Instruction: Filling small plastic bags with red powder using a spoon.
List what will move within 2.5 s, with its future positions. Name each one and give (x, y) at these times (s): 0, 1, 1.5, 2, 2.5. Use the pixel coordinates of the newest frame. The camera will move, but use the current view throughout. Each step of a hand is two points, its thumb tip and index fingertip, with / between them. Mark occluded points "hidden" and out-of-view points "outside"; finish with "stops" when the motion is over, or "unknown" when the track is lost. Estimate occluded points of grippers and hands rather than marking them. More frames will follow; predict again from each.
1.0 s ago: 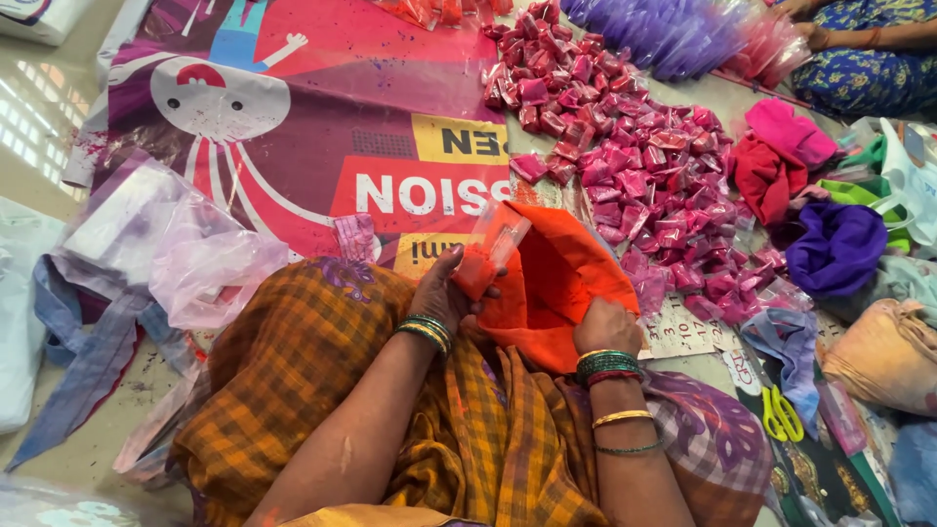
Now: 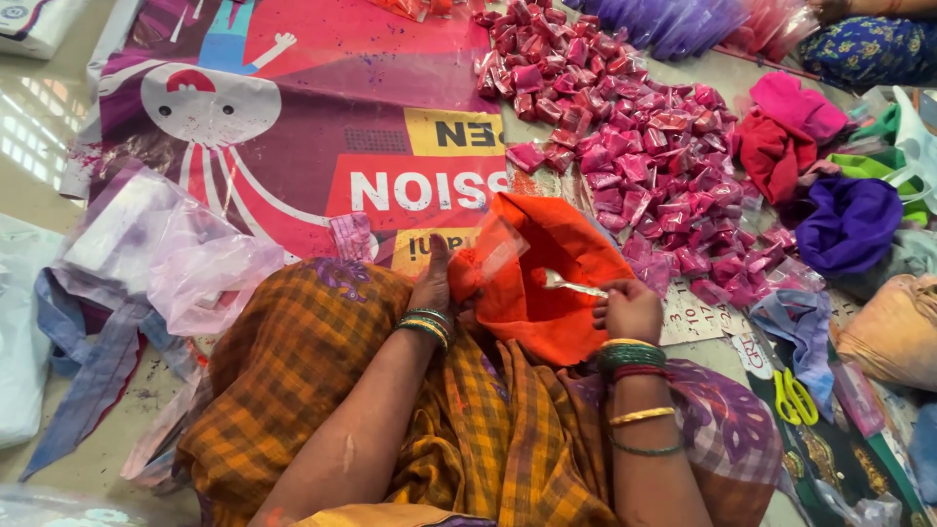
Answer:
small clear plastic bag of red powder: (483, 261) (485, 278) (475, 278) (483, 278) (472, 99)
small metal spoon: (574, 287) (535, 277) (550, 299) (564, 318) (576, 336)
left hand: (434, 236)/(468, 256) (445, 236)/(471, 263) (424, 244)/(477, 264) (440, 250)/(481, 266) (433, 268)/(454, 276)
right hand: (612, 291)/(603, 287) (579, 290)/(569, 269) (599, 304)/(595, 285) (489, 294)/(496, 284) (484, 86)/(484, 101)

